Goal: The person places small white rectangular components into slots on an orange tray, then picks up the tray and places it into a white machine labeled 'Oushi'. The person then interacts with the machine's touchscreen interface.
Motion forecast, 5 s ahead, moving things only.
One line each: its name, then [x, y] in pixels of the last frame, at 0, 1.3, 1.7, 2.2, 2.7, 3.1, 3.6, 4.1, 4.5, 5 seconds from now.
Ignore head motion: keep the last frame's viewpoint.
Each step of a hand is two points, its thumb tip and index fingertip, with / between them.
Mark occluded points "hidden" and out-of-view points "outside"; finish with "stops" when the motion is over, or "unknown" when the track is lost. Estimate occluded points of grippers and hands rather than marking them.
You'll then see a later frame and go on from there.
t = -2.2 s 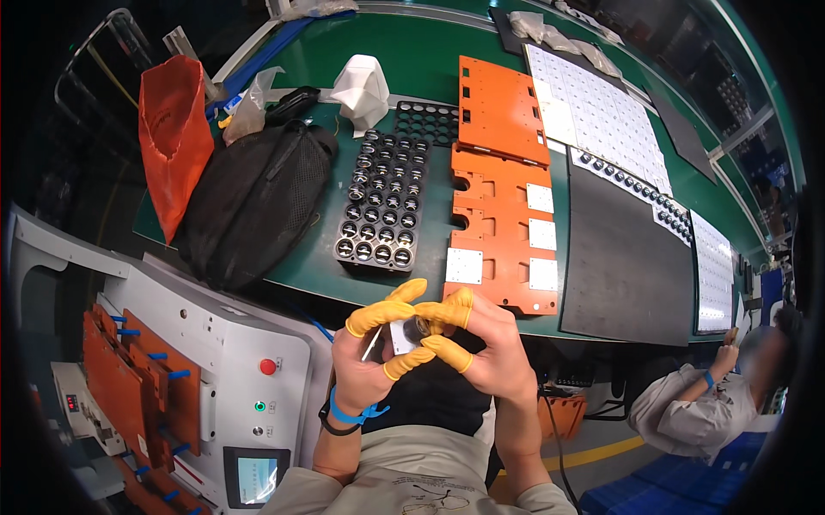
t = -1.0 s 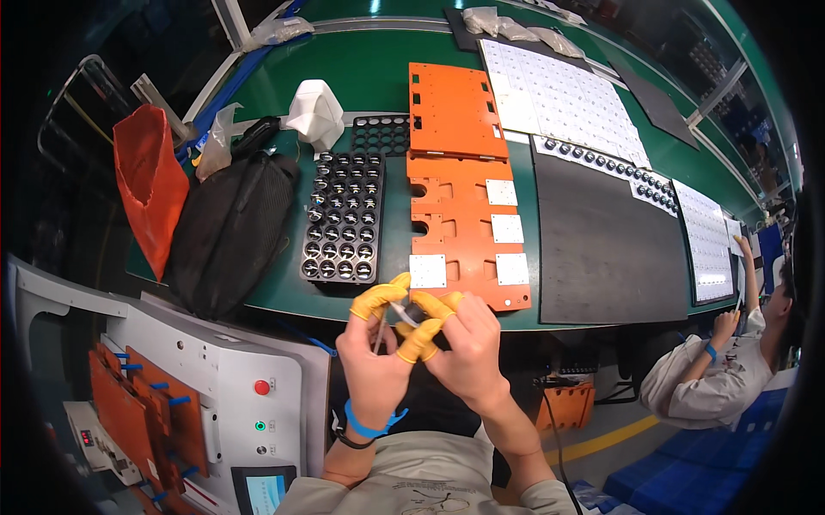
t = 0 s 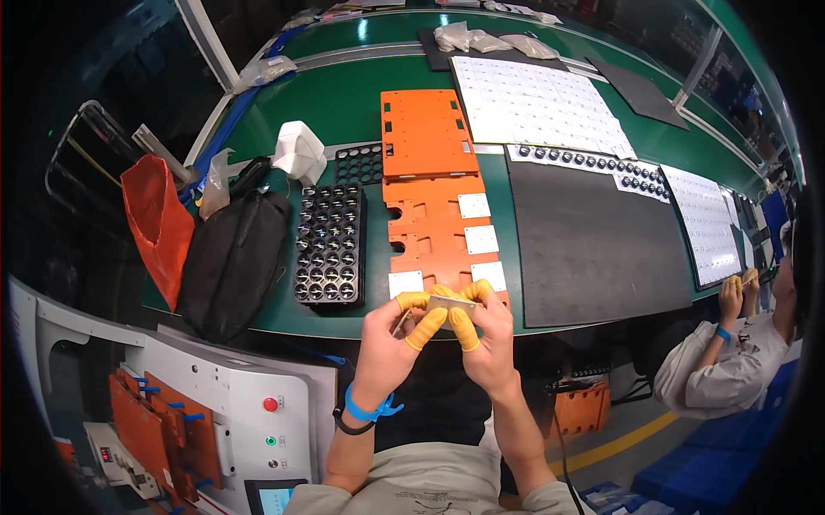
small white square plate: [451, 305] [399, 247] [401, 246] stops
small white square plate: [401, 323] hidden hidden hidden hidden hidden hidden hidden hidden [292, 345]
left hand: [442, 314]/[437, 303] [380, 255]/[375, 259] [384, 251]/[384, 260] [344, 283]/[354, 275] [286, 324]/[300, 311] [329, 324]/[287, 309] [345, 321]/[314, 318] [351, 311]/[299, 295] [335, 306]/[289, 294] [270, 342]/[286, 297]
right hand: [440, 319]/[443, 295] [465, 282]/[465, 262] [459, 283]/[459, 266] [462, 281]/[460, 265] [344, 271]/[349, 245] [337, 266]/[366, 224] [340, 264]/[366, 248] [311, 249]/[327, 239] [316, 239]/[322, 226] [314, 297]/[324, 277]

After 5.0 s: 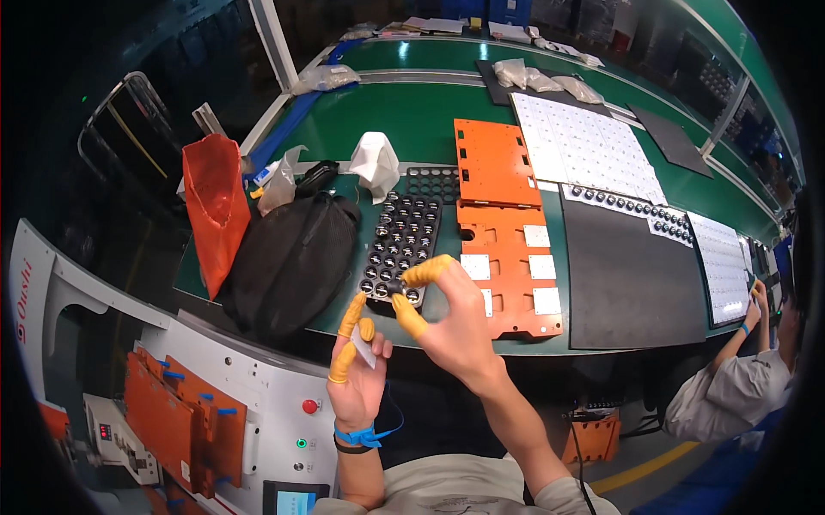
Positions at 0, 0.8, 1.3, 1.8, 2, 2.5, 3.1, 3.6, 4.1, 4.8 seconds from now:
small white square plate: [363, 348] [400, 350] [401, 349] [422, 349] [426, 344] [476, 322] [525, 320] [463, 266] [465, 234] [466, 232]
small round black lens: [396, 286] [409, 347] [413, 347] [432, 354] [434, 351] hidden hidden hidden hidden hidden
left hand: [344, 342]/[359, 300] [394, 353]/[401, 322] [404, 356]/[407, 330] [425, 365]/[425, 341] [428, 360]/[430, 334] [496, 333]/[486, 312] [508, 323]/[502, 313] [482, 258]/[468, 264] [447, 227]/[445, 231] [449, 239]/[448, 240]
right hand: [400, 302]/[413, 283] [418, 359]/[423, 336] [422, 362]/[421, 333] [435, 370]/[439, 340] [438, 365]/[444, 338] [459, 337]/[473, 320] [514, 320]/[515, 302] [531, 304]/[541, 277] [521, 304]/[534, 278] [516, 303]/[535, 276]

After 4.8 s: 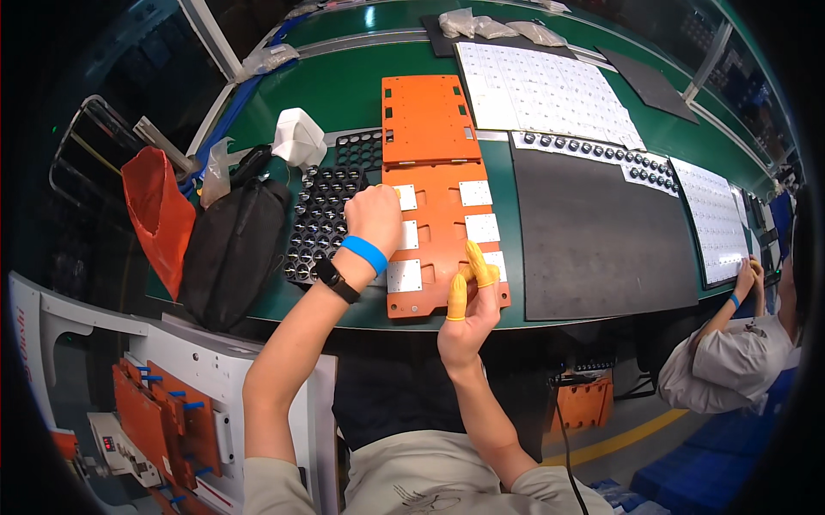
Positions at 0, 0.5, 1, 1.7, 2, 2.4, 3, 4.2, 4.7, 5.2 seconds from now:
orange hinged fixture tray: [438, 203] [438, 203] [438, 203] [449, 201] [444, 204] [449, 235] [458, 228] [411, 255] [441, 255] [450, 247]
left hand: [384, 207]/[384, 208] [389, 209]/[384, 210] [388, 201]/[379, 205] [441, 312]/[384, 268] [443, 313]/[378, 270] [439, 319]/[382, 282] [453, 312]/[404, 291] [371, 363]/[362, 315] [409, 335]/[411, 300] [412, 306]/[420, 283]
right hand: [450, 274]/[469, 242] [450, 277]/[465, 246] [450, 238]/[456, 205] [474, 112]/[470, 111] [468, 139]/[480, 125] [477, 298]/[494, 237] [515, 234]/[512, 221] [462, 326]/[477, 267] [498, 300]/[499, 260] [501, 277]/[498, 248]

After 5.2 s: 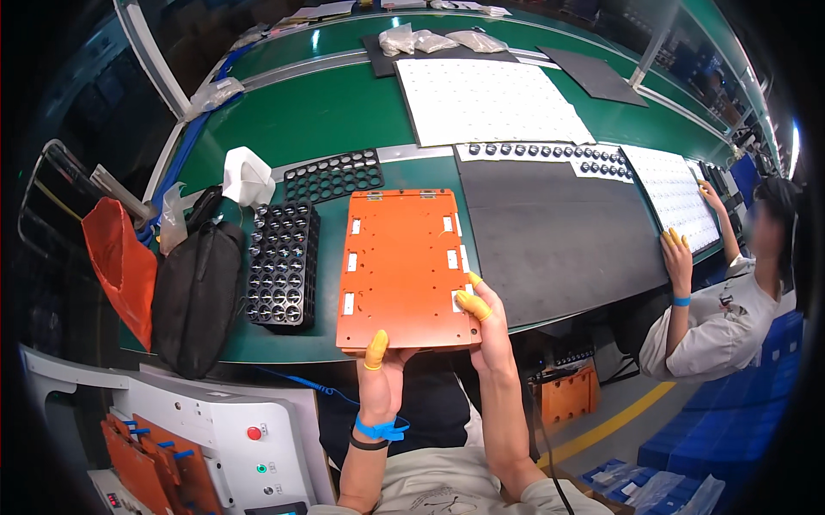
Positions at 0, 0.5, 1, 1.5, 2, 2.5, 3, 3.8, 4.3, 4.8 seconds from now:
left hand: [375, 334]/[381, 310] [391, 345]/[356, 327] [401, 348]/[364, 332] [393, 346]/[358, 327] [390, 350]/[360, 327] [391, 347]/[360, 325] [388, 349]/[360, 325] [379, 334]/[359, 323] [399, 344]/[359, 326] [398, 351]/[366, 341]
right hand: [460, 293]/[454, 264] [472, 276]/[470, 259] [431, 338]/[452, 270] [440, 332]/[426, 298] [426, 343]/[428, 299] [435, 331]/[420, 301] [433, 329]/[419, 300] [450, 316]/[480, 284] [457, 313]/[474, 281] [465, 297]/[450, 288]

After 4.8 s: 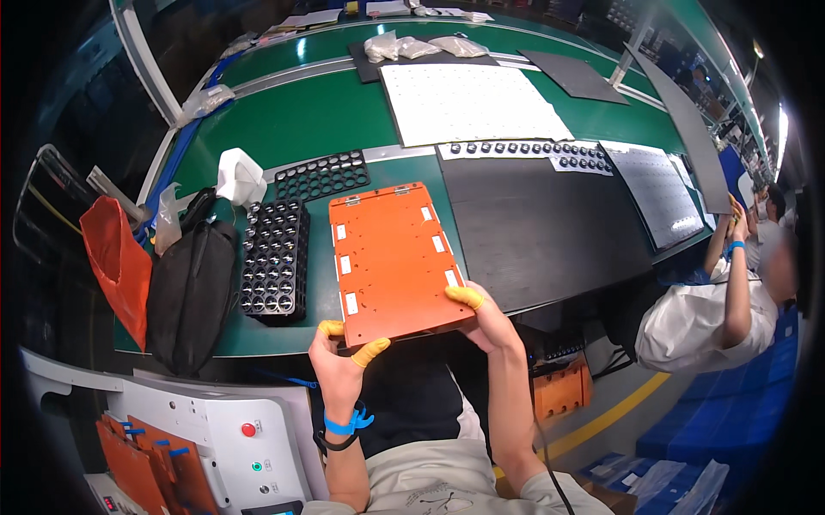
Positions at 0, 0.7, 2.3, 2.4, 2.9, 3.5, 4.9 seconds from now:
orange hinged fixture tray: [396, 261] [391, 262] [182, 410] [166, 423] [157, 475] hidden outside
left hand: [387, 339]/[356, 330] [363, 330]/[361, 307] [215, 511]/[205, 475] [197, 506]/[187, 477] outside unknown
right hand: [450, 285]/[435, 278] [448, 298]/[426, 284] [348, 467]/[325, 451] [344, 454]/[326, 442] [333, 498]/[325, 485] [344, 469]/[342, 460] [336, 464]/[337, 462]

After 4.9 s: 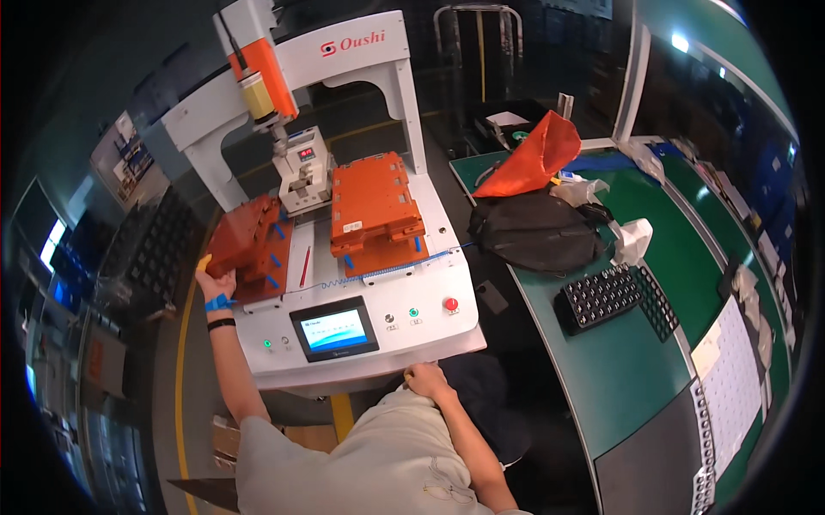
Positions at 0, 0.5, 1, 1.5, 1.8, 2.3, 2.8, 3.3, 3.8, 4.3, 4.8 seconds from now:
left hand: [208, 255]/[211, 249] [199, 252]/[214, 249] [208, 256]/[214, 252] [216, 253]/[223, 258] [230, 239]/[217, 227] [288, 181]/[286, 180] [312, 151]/[305, 157] [305, 143]/[303, 146] [298, 236]/[293, 236] [370, 359]/[353, 343] [347, 356]/[330, 343]

